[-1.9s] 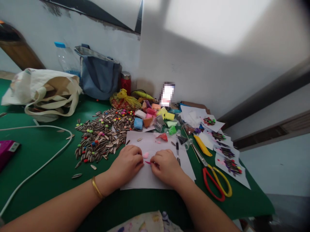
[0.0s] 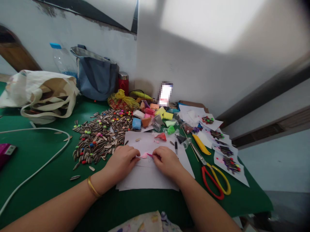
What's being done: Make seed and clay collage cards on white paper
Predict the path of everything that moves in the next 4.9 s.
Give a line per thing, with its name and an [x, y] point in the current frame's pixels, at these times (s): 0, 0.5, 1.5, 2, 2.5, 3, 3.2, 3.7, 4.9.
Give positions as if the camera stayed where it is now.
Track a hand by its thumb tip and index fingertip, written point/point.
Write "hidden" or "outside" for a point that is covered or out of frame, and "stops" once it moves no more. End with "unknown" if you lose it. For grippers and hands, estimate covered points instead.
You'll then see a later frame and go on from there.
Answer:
white card with hedgehog drawing: [146, 161] [147, 161] [153, 173] [152, 173] [152, 173] [152, 173] [152, 173] [152, 174] [154, 170]
small pink clay piece: [144, 155] [145, 155] [144, 159] [144, 160] [144, 160] [144, 160] [144, 160] [144, 160] [145, 164]
left hand: [138, 158]/[140, 157] [141, 160]/[143, 157] [140, 166]/[147, 149] [141, 166]/[146, 147] [140, 166]/[146, 147] [140, 166]/[146, 147] [141, 166]/[146, 147] [141, 165]/[146, 147] [140, 169]/[150, 151]
right hand: [155, 156]/[153, 158] [156, 154]/[154, 155] [155, 155]/[151, 156] [148, 158]/[147, 160] [149, 157]/[147, 158] [148, 156]/[146, 157] [145, 156]/[146, 158] [145, 156]/[147, 158] [159, 152]/[157, 154]

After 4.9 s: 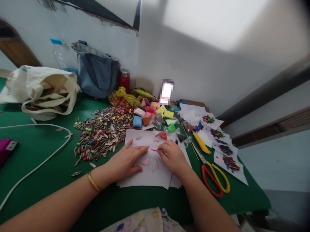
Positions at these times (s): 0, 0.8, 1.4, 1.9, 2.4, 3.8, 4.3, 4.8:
pink sculpting tool: [155, 150] [145, 162] [147, 164] [147, 164] [146, 163] [145, 162] [145, 162] [148, 160]
white card with hedgehog drawing: [154, 168] [146, 171] [147, 171] [147, 171] [146, 171] [149, 170] stops
right hand: [160, 150]/[158, 152] [149, 164]/[149, 166] [151, 165]/[151, 167] [150, 164]/[152, 167] [149, 165]/[151, 168] [151, 162]/[145, 160] [151, 162]/[145, 160] [153, 161]/[148, 158]

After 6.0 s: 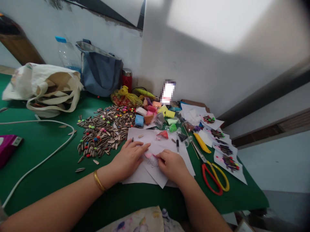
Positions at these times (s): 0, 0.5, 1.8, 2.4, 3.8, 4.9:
pink sculpting tool: [155, 156] [150, 152] hidden [158, 151] [155, 165] [153, 165]
small pink clay piece: [149, 155] [147, 155] [147, 155] [147, 155] [155, 159] [154, 159]
left hand: [141, 158]/[150, 146] [145, 165]/[150, 143] [145, 164]/[150, 143] [144, 164]/[150, 144] [146, 168]/[152, 169] [145, 168]/[150, 170]
right hand: [160, 159]/[156, 159] [152, 149]/[152, 151] [151, 153]/[147, 150] [162, 151]/[159, 151] [163, 164]/[158, 164] [157, 166]/[157, 168]

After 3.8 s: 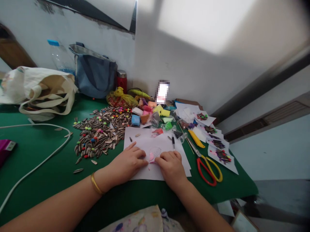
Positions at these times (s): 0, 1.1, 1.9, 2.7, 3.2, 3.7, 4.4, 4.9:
pink sculpting tool: [153, 162] [150, 161] [157, 156] [160, 154] [161, 153] [160, 153] [161, 152] [155, 160]
left hand: [143, 165]/[149, 166] [143, 166]/[147, 167] [143, 164]/[152, 163] [144, 162]/[154, 158] [146, 161]/[154, 158] [146, 160]/[155, 156] [148, 165]/[149, 165] [146, 164]/[146, 167]
right hand: [160, 161]/[156, 161] [155, 163]/[155, 165] [161, 157]/[160, 158] [162, 156]/[160, 156] [163, 155]/[160, 155] [163, 154]/[160, 155] [163, 154]/[160, 154] [158, 158]/[155, 159]

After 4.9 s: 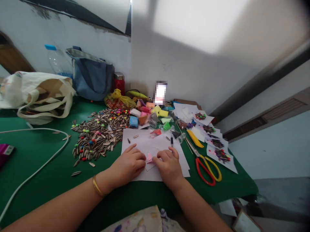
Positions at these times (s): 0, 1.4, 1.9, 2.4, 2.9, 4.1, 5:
pink sculpting tool: [151, 161] [157, 150] [162, 152] stops
white card with hedgehog drawing: [152, 157] [144, 158] [145, 158] [144, 154] stops
small pink clay piece: [150, 158] [138, 157] stops
left hand: [144, 165]/[144, 168] [136, 151]/[141, 150] [139, 151]/[138, 153] [139, 153]/[137, 154] [138, 148]/[137, 152] [140, 150]/[141, 158] [135, 142]/[136, 142]
right hand: [156, 159]/[153, 160] [163, 155]/[156, 151] [185, 139]/[179, 133] [152, 137]/[154, 137] [138, 154]/[138, 154] [139, 154]/[139, 151] [153, 146]/[150, 147]

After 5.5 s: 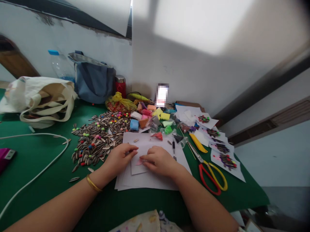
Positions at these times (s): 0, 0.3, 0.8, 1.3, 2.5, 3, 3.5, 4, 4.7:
small clear bag of black clay: [178, 138] [175, 136] [170, 136] [160, 144] [151, 148] [151, 149] [155, 145] stops
left hand: [136, 152]/[137, 149] [137, 151]/[138, 150] [137, 148]/[138, 147] [143, 146]/[142, 144] [145, 151]/[148, 148] [143, 149]/[144, 150] [142, 147]/[141, 147] [141, 145]/[142, 144] [140, 144]/[138, 150]
right hand: [144, 163]/[140, 160] [171, 136]/[172, 133] [167, 137]/[166, 135] [158, 147]/[159, 147] [152, 150]/[150, 149] [150, 151]/[148, 151] [154, 148]/[153, 147] [155, 146]/[154, 145] [156, 146]/[154, 145]

